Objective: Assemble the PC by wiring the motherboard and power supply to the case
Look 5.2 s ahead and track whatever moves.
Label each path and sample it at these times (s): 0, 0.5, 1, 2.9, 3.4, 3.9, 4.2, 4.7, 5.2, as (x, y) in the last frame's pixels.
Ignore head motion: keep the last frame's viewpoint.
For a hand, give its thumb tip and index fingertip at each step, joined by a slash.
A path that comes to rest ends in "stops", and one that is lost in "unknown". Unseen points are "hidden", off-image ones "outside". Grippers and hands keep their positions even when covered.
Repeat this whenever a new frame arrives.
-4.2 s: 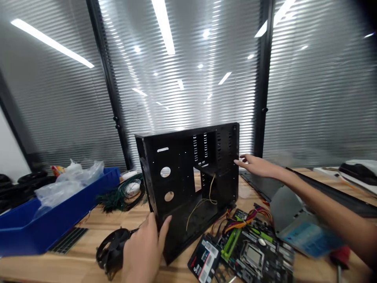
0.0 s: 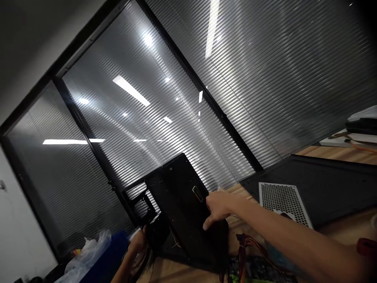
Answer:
black computer case: (177, 216) (176, 214) (176, 213) hidden (173, 231) (174, 228) (173, 228) stops
grey power supply with cables: (286, 216) (286, 216) (286, 216) (286, 216) (261, 198) (235, 178) (218, 166) (207, 192) (194, 215)
left hand: (151, 234)/(147, 235) (150, 235)/(145, 235) (147, 247)/(150, 247) unknown
right hand: (203, 232)/(218, 215) (195, 223)/(210, 213) (211, 192)/(223, 196) unknown

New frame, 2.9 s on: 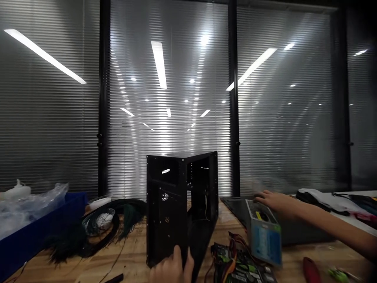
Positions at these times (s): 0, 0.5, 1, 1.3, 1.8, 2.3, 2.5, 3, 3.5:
grey power supply with cables: (263, 231) (260, 212) (256, 190) (254, 175) (232, 190) (207, 204) (204, 210) (199, 211) (196, 208)

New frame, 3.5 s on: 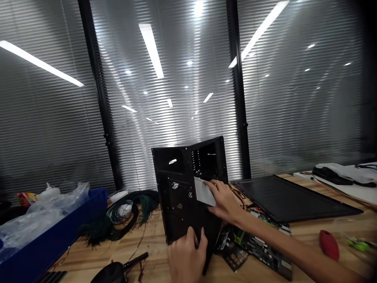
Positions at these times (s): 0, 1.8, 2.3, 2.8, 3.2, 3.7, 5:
black computer case: (190, 197) hidden hidden (192, 192) (193, 184) (192, 185) (191, 188)
grey power supply with cables: (206, 193) (206, 168) (233, 183) (247, 189) (264, 196) (225, 197) (202, 201)
right hand: (210, 202)/(203, 181) (201, 175)/(210, 163) (248, 186)/(241, 184) unknown

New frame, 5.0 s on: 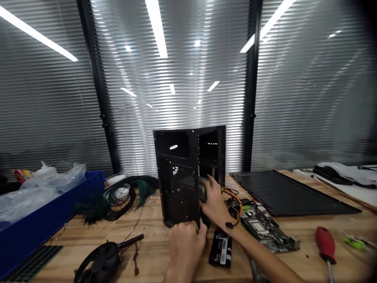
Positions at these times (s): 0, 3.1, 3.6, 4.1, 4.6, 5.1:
black computer case: (190, 178) (191, 182) (224, 173) (223, 166) stops
grey power supply with cables: (201, 191) (259, 167) (326, 172) (284, 201) (193, 239) (164, 231)
left hand: (197, 220)/(198, 236) (186, 214)/(170, 208) (230, 221)/(223, 209) (210, 207)/(218, 200) (192, 243)/(174, 232) (166, 237)/(138, 235)
right hand: (200, 196)/(200, 182) (273, 167)/(301, 165) (351, 188)/outside (287, 199)/(287, 172) (212, 238)/(206, 209) (250, 188)/(258, 186)

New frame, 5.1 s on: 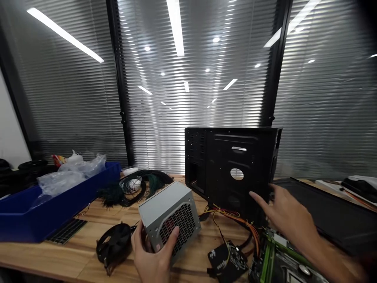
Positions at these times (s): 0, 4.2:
grey power supply with cables: (170, 220) (191, 195)
left hand: (171, 226)/(147, 220) (187, 193)/(183, 190)
right hand: (258, 193)/(268, 192) (239, 207)/(235, 205)

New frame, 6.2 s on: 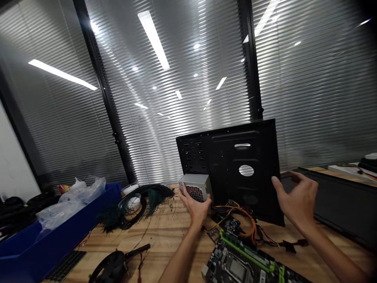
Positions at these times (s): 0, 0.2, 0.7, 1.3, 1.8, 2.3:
left hand: (206, 195)/(184, 183) (206, 197)/(184, 184) (208, 198)/(186, 183) (209, 204)/(193, 181) (205, 212)/(206, 190) (201, 209)/(212, 195)
right hand: (275, 178)/(284, 173) (272, 181)/(273, 177) (271, 182)/(272, 181) (272, 181)/(275, 185) stops

